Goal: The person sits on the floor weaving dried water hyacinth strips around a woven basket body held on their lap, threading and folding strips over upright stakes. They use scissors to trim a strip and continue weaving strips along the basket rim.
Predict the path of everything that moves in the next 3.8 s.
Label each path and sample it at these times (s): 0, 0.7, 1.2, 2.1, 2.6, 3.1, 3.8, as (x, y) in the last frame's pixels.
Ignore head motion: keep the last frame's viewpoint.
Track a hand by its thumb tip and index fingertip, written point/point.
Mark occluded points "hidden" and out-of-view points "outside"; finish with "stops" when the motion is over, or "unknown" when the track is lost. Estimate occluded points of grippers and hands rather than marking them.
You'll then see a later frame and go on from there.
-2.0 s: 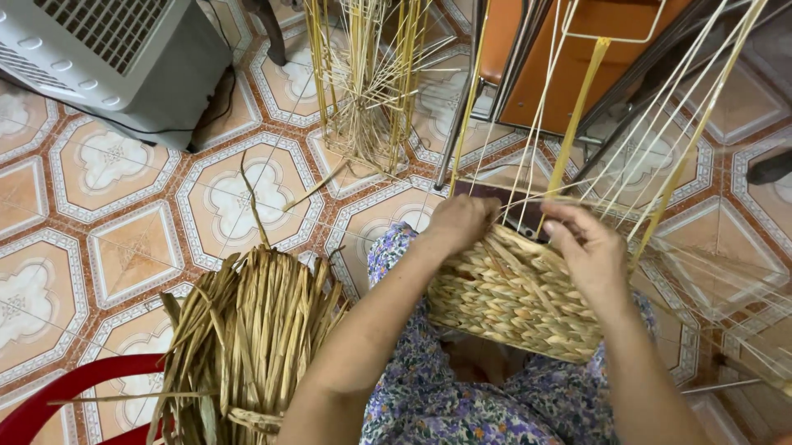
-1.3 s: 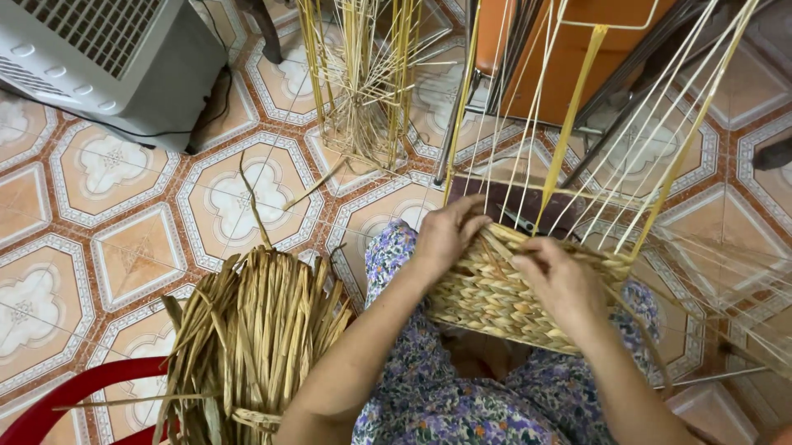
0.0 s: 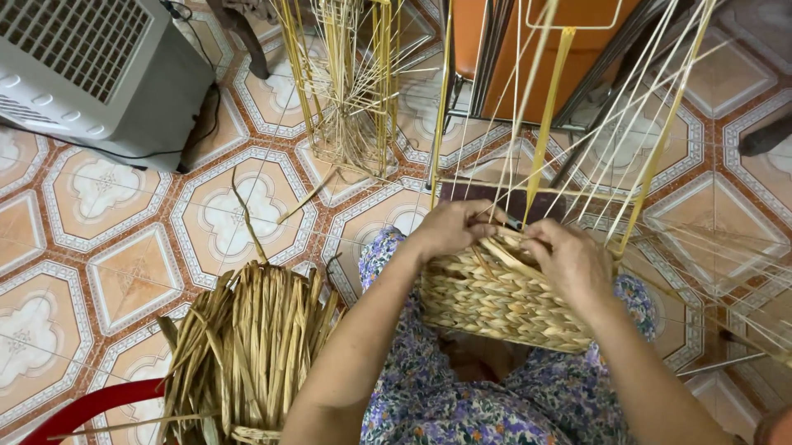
woven basket panel on yellow wire frame: (510, 284) (514, 276) (523, 278) (532, 276) (527, 274) (526, 277) (517, 283)
metal scissors with dark handles: (511, 224) (511, 224) (511, 224) (511, 224) (561, 250) (641, 291) (502, 258)
dried water hyacinth strip: (606, 262) (572, 287) (583, 293) (581, 291) (566, 286) (570, 292) (573, 260)
left hand: (492, 227)/(497, 223) (462, 231)/(445, 230) (466, 238)/(452, 234) (459, 242)/(451, 235) (449, 240)/(445, 232) (446, 229)/(446, 218) (459, 221)/(462, 214)
right hand: (525, 248)/(531, 239) (744, 330)/(759, 318) outside (569, 217)/(555, 214) (578, 221)/(569, 220) (614, 305)/(634, 277) (512, 289)/(518, 248)

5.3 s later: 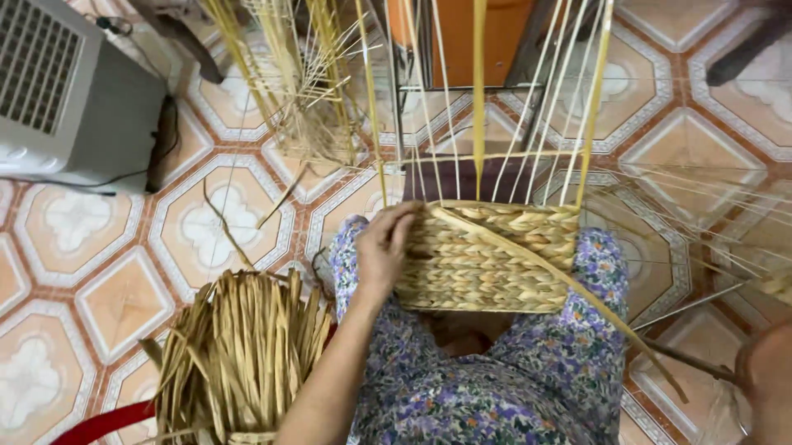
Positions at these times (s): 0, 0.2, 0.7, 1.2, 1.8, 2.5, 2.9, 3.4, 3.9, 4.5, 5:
woven basket panel on yellow wire frame: (489, 253) (467, 258) (467, 259) (468, 265) (471, 266) (469, 261) (465, 254) (470, 258) (471, 261) (493, 252) (483, 260)
dried water hyacinth strip: (569, 282) (514, 249) (568, 190) (554, 172) (567, 232) (564, 243) (577, 268) (572, 268) (500, 214) (520, 212) (511, 223)
long dried water hyacinth strip: hidden hidden hidden hidden hidden hidden hidden hidden hidden (187, 444) (261, 355)
left hand: (406, 220)/(409, 207) (423, 209)/(416, 186) (450, 212)/(441, 209) (432, 210)/(441, 208) (455, 212)/(458, 203) (458, 217)/(457, 204) (447, 191)/(443, 194) (461, 198)/(460, 195) (448, 224)/(444, 198) (214, 386)/(183, 404) (255, 354)/(263, 342)

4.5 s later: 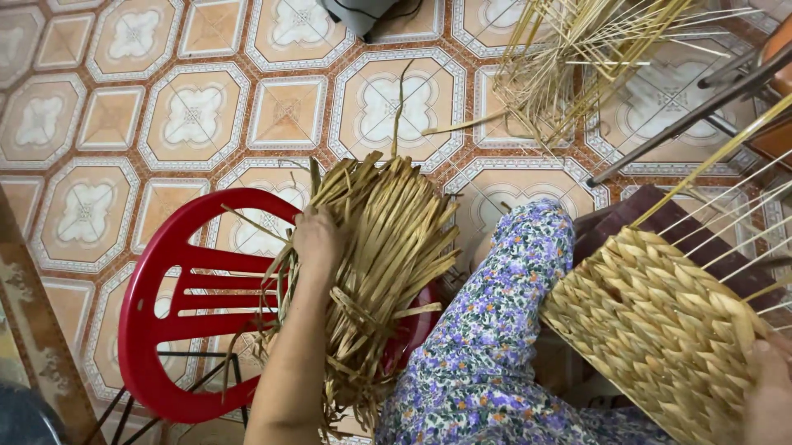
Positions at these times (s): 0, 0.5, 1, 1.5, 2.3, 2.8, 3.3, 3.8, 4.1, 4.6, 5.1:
woven basket panel on yellow wire frame: (668, 331) (667, 335) (720, 353) (728, 355) (681, 339) (672, 338) (692, 336) (695, 337) (687, 338) (683, 339) (692, 337)
dried water hyacinth strip: (749, 328) (746, 335) (789, 371) outside outside outside (757, 334) outside (754, 339) outside outside
long dried water hyacinth strip: (309, 247) (417, 237) (726, 401) outside outside outside outside outside outside (753, 380) (771, 370)
left hand: (352, 223)/(325, 216) (416, 233)/(425, 229) (712, 403)/(731, 394) (726, 284)/(738, 278) (730, 275)/(724, 276) (737, 269)/(705, 286) (725, 287)/(723, 284) (717, 298)/(733, 289) (741, 304)/(741, 299) (733, 296)/(737, 295) outside
right hand: (761, 350)/(755, 340) (765, 354)/(773, 352) outside outside (751, 299)/(760, 298) (739, 287)/(736, 284) outside outside (776, 313)/outside outside outside

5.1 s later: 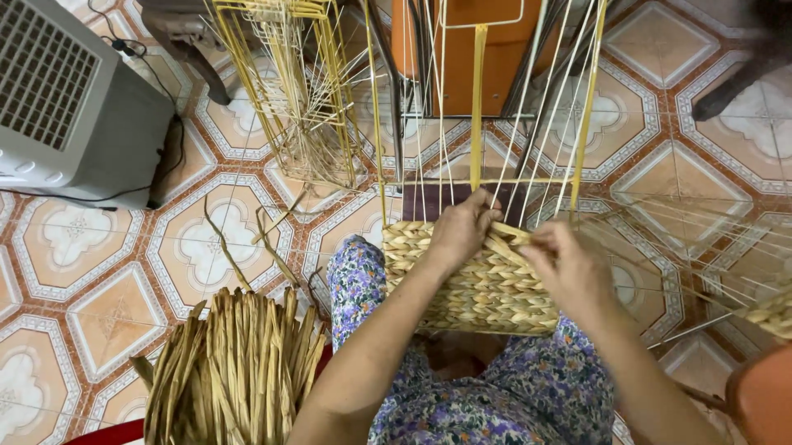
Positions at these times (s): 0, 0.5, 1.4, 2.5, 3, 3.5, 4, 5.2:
dried water hyacinth strip: (514, 232) (628, 263) (547, 254) (548, 235) (533, 246) (534, 252) (529, 253) (576, 182)
long dried water hyacinth strip: (520, 260) (523, 220) (559, 262) (573, 238) (574, 230) (615, 230) (589, 292) (634, 277)
left hand: (498, 212)/(498, 210) (505, 226)/(496, 229) (500, 220)/(492, 230) (520, 238)/(517, 214) (508, 222)/(509, 224) (516, 225)/(520, 225) (523, 210)/(522, 226) (519, 227)/(515, 221)
right hand: (524, 250)/(538, 237) (521, 220)/(523, 209) (566, 229)/(552, 214) (567, 241)/(572, 234) (554, 207)/(552, 201) (574, 235)/(579, 215) (574, 257)/(572, 251) (553, 237)/(544, 229)

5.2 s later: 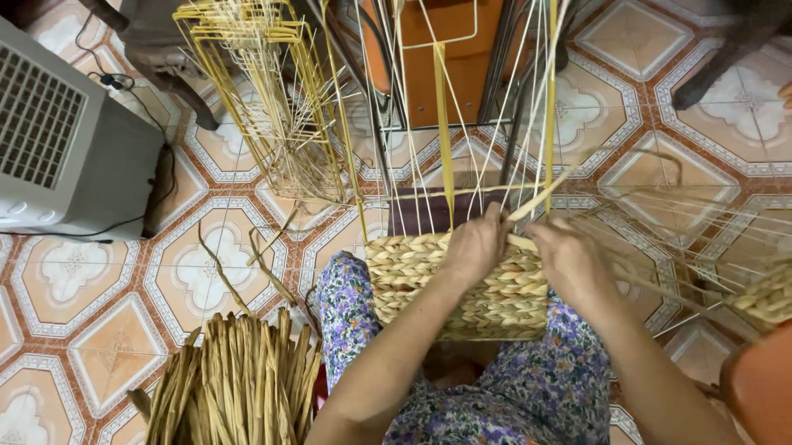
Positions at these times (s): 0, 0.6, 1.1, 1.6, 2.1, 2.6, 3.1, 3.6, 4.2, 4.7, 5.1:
dried water hyacinth strip: (557, 183) (540, 234) (538, 236) (545, 233) (537, 246) (562, 277) (560, 270) (570, 242) (580, 206) (577, 215) (615, 211)
long dried water hyacinth strip: (619, 274) (558, 287) (569, 286) (618, 260) (630, 207) (625, 234) (567, 239) (589, 243) (624, 260) (564, 239) (592, 245)
left hand: (504, 231)/(499, 225) (513, 229)/(507, 226) (515, 220)/(519, 227) (533, 246)/(527, 194) (521, 224)/(521, 229) (527, 231)/(524, 226) (520, 225)/(525, 215) (544, 248)/(544, 217) (527, 229)/(522, 233) (531, 219)/(531, 221) (543, 227)/(533, 219)
right hand: (536, 239)/(527, 232) (567, 222)/(544, 213) (564, 241)/(565, 242) (565, 257)/(560, 248) (542, 221)/(536, 215) (556, 238)/(570, 214) (574, 244)/(581, 238) (589, 247)/(591, 231) (549, 213)/(543, 209) (593, 203)/(584, 200) (637, 212)/(633, 204)

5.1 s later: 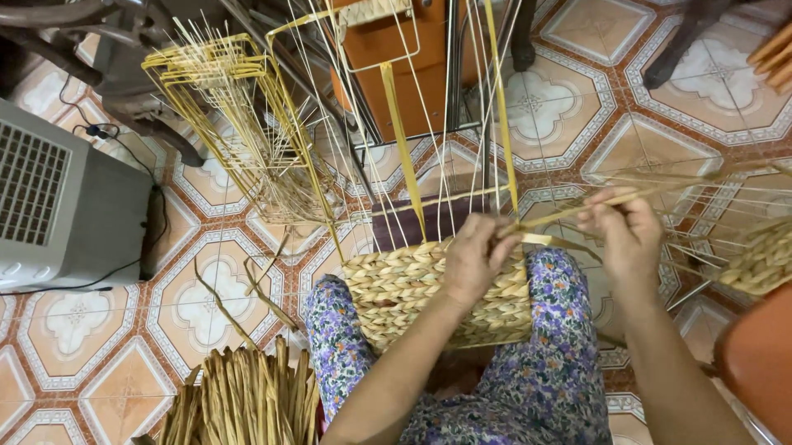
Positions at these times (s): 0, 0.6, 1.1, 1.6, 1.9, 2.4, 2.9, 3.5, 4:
dried water hyacinth strip: (582, 208) (468, 234) (470, 241) (537, 260) (537, 248) (455, 256) (486, 190) (476, 230) (452, 244)
long dried water hyacinth strip: (563, 244) (612, 229) (571, 222) (486, 198) (494, 232) (479, 323) (461, 320) (474, 317) (482, 322)
left hand: (514, 231)/(504, 224) (517, 218)/(516, 220) (499, 232)/(492, 217) (515, 238)/(504, 240) (504, 255)/(507, 244) (480, 316)/(494, 320) (503, 211)/(493, 221) (463, 240)/(451, 236) (326, 314)/(326, 308)
right hand: (604, 206)/(599, 199) (530, 225)/(532, 217) (525, 239)/(521, 219) (513, 233)/(513, 229) (520, 241)/(514, 230) (508, 229)/(499, 212) (515, 219)/(509, 212) (504, 218)/(503, 215) (520, 239)/(512, 236)

